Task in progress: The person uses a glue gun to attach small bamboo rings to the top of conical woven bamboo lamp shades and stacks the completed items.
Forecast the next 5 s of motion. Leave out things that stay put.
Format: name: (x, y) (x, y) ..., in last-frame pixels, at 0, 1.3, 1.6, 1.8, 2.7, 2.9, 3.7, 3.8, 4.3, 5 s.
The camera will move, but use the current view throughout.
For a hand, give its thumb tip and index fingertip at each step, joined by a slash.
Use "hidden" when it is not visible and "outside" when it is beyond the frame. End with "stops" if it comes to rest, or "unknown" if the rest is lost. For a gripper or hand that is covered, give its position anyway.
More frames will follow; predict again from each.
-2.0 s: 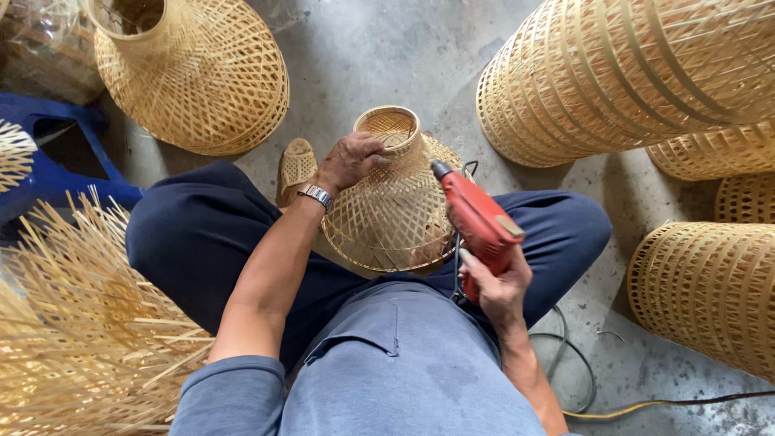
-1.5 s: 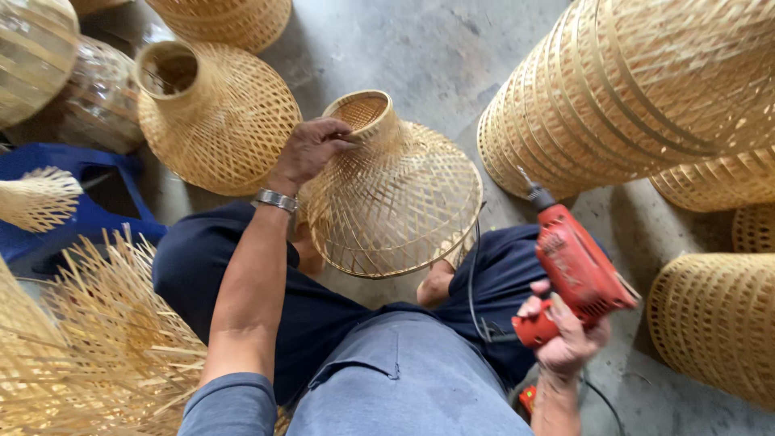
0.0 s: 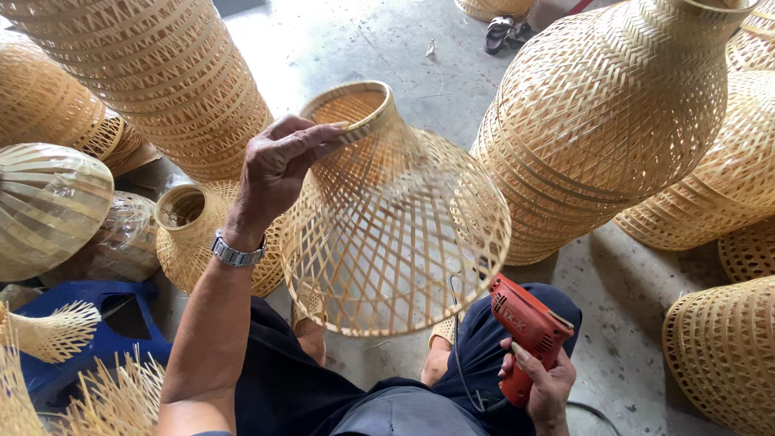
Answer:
red electric drill: (528, 327) (509, 325) (509, 321) (505, 320) (492, 319) (483, 317) (502, 313) (514, 311) (489, 310) (455, 324)
conical woven bamboo lamp shade: (392, 222) hidden (599, 62) (612, 68) (615, 115) stops
conical woven bamboo lamp shade: (203, 239) (203, 239) (203, 239) (203, 239) (203, 239) (203, 239) (214, 236) (216, 225) (181, 260) (187, 244)
right hand: (522, 349)/(522, 328) (500, 354)/(506, 329) (501, 351)/(509, 322) (495, 348)/(507, 319) (484, 348)/(489, 326) (477, 344)/(480, 322) (500, 343)/(501, 322) (503, 330)/(498, 318) (469, 331)/(468, 316) (447, 352)/(453, 329)

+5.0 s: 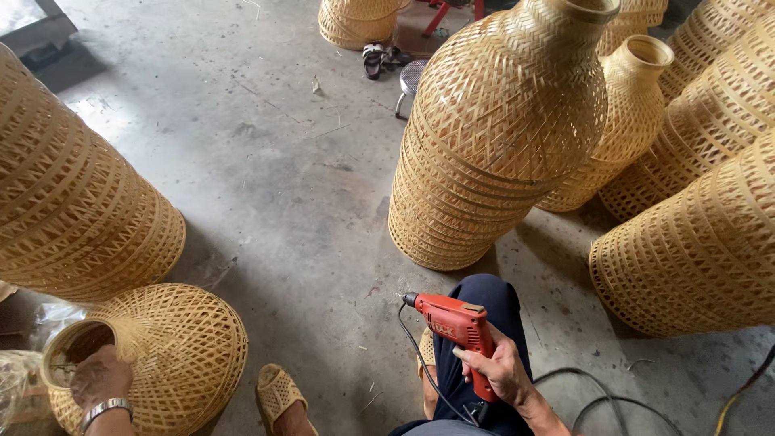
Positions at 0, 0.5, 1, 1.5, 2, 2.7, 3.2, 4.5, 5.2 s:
red electric drill: (457, 323) (461, 326) (463, 328) (466, 320) (476, 310) (478, 305) (474, 298) (566, 253) (428, 313)
conical woven bamboo lamp shade: (145, 360) (153, 362) (154, 363) (112, 320) (292, 280) (332, 301) (323, 298) (336, 338) (333, 342)
left hand: (132, 351)/(118, 357) (127, 360)/(112, 368) (110, 364)/(95, 371) (71, 317)/(48, 339) (281, 263)/(281, 269) (350, 294)/(352, 292) (337, 311)/(328, 295) (316, 288)/(311, 299) (323, 307)/(316, 304)
right hand: (460, 352)/(455, 329) (465, 356)/(460, 330) (467, 357)/(462, 329) (470, 349)/(465, 326) (477, 338)/(473, 324) (483, 335)/(477, 311) (479, 327)/(474, 306) (554, 314)/(561, 267) (432, 347)/(432, 322)

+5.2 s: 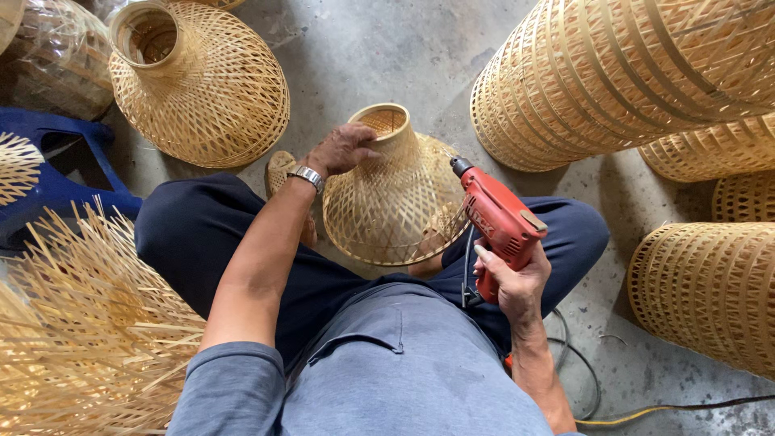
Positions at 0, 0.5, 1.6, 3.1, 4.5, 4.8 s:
red electric drill: (500, 220) (513, 227) (441, 209) (428, 207) (437, 204) (438, 203)
conical woven bamboo lamp shade: (392, 190) (388, 118) (389, 191) stops
left hand: (379, 154)/(373, 145) (379, 133)/(384, 131) (383, 142)/(378, 139) (386, 145)/(378, 146) stops
right hand: (484, 251)/(498, 230) (495, 259)/(509, 235) (432, 238)/(453, 203) (422, 235)/(444, 199) (429, 235)/(451, 199) (429, 233)/(451, 197)

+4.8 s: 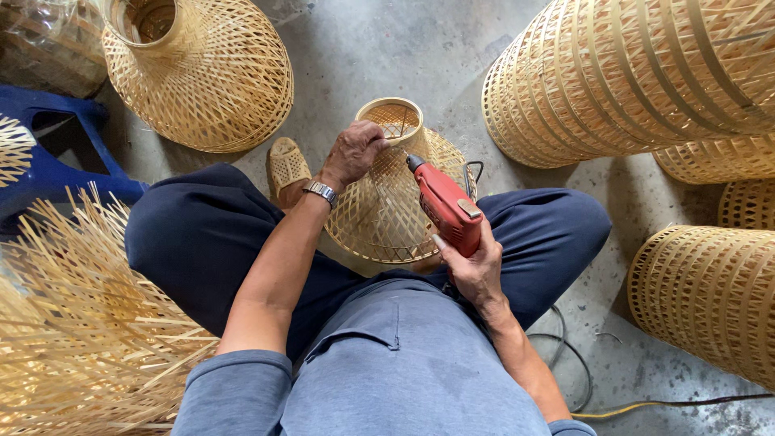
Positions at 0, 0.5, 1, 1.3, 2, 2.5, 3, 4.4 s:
red electric drill: (448, 208) (437, 203) (492, 223) (506, 227) (503, 227) (489, 225) (477, 223) (443, 219)
conical woven bamboo lamp shade: (391, 190) (389, 192) (390, 195) (388, 195) (415, 157) (378, 188) (395, 194) (392, 195)
left hand: (388, 141)/(379, 141) (388, 142)/(379, 142) (403, 156)/(396, 152) (419, 165)/(392, 161) (389, 160)/(393, 148) (397, 173)/(391, 168) (396, 153)/(391, 149) (396, 146)/(389, 146)
right hand: (438, 240)/(462, 203) (430, 233)/(455, 196) (475, 256)/(491, 235) (488, 255)/(501, 235) (485, 254)/(498, 237) (476, 255)/(490, 230) (464, 258)/(482, 229) (435, 251)/(461, 213)

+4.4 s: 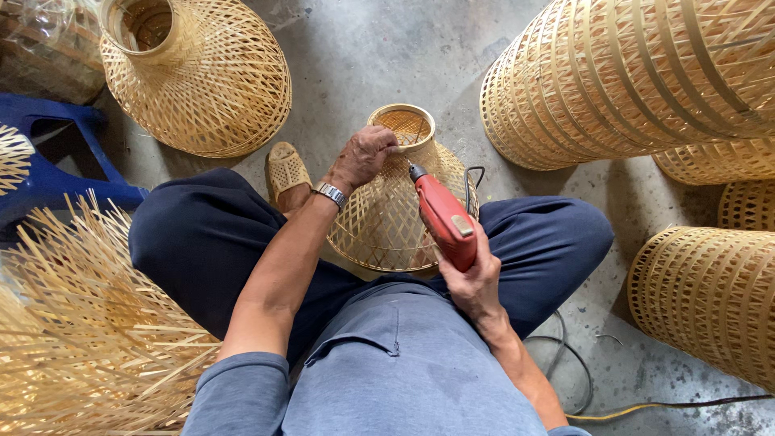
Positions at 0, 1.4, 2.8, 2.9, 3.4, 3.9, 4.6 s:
red electric drill: (446, 220) (459, 219) (516, 238) (513, 232) (505, 231) (492, 233) (487, 230)
left hand: (399, 147)/(391, 147) (400, 148)/(393, 146) (412, 170)/(413, 166) (413, 182)/(411, 175) (409, 177)/(404, 176) (405, 165)/(404, 165) (399, 156)/(395, 150)
right hand: (437, 252)/(463, 214) (449, 250)/(472, 216) (501, 264)/(508, 248) (498, 263)/(504, 248) (490, 260)/(497, 244) (481, 263)/(487, 245) (476, 263)/(489, 237)

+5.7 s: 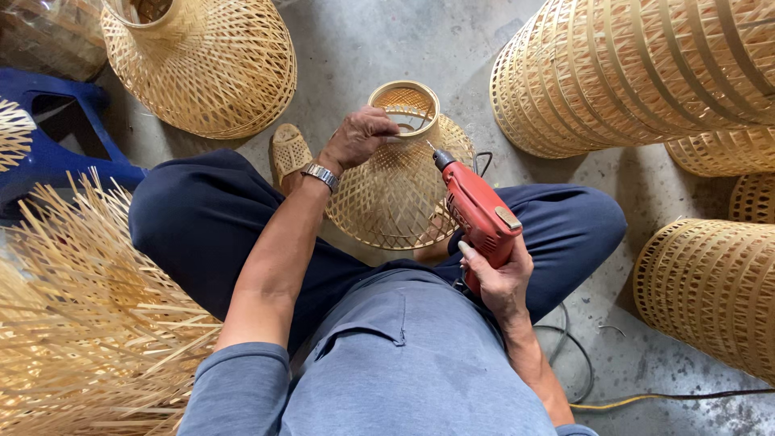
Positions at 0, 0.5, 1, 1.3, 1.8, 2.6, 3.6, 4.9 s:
red electric drill: (480, 213) (473, 216) (464, 215) (462, 213) (451, 210) (465, 211) (450, 204) (579, 246)
conical woven bamboo lamp shade: (398, 173) (399, 177) (396, 183) (395, 183) (394, 183) (394, 184) (391, 188) (423, 80)
left hand: (398, 141)/(397, 135) (397, 143)/(401, 139) (402, 138)/(405, 138) (404, 139)/(406, 138) (395, 139)/(406, 140) (397, 137)/(395, 134) (398, 138)/(395, 136) (464, 13)/(480, 4)
right hand: (465, 249)/(484, 223) (460, 249)/(480, 221) (453, 248)/(472, 219) (451, 245)/(470, 215) (442, 237)/(468, 203) (452, 244)/(475, 210) (440, 232)/(465, 198) (568, 271)/(573, 249)

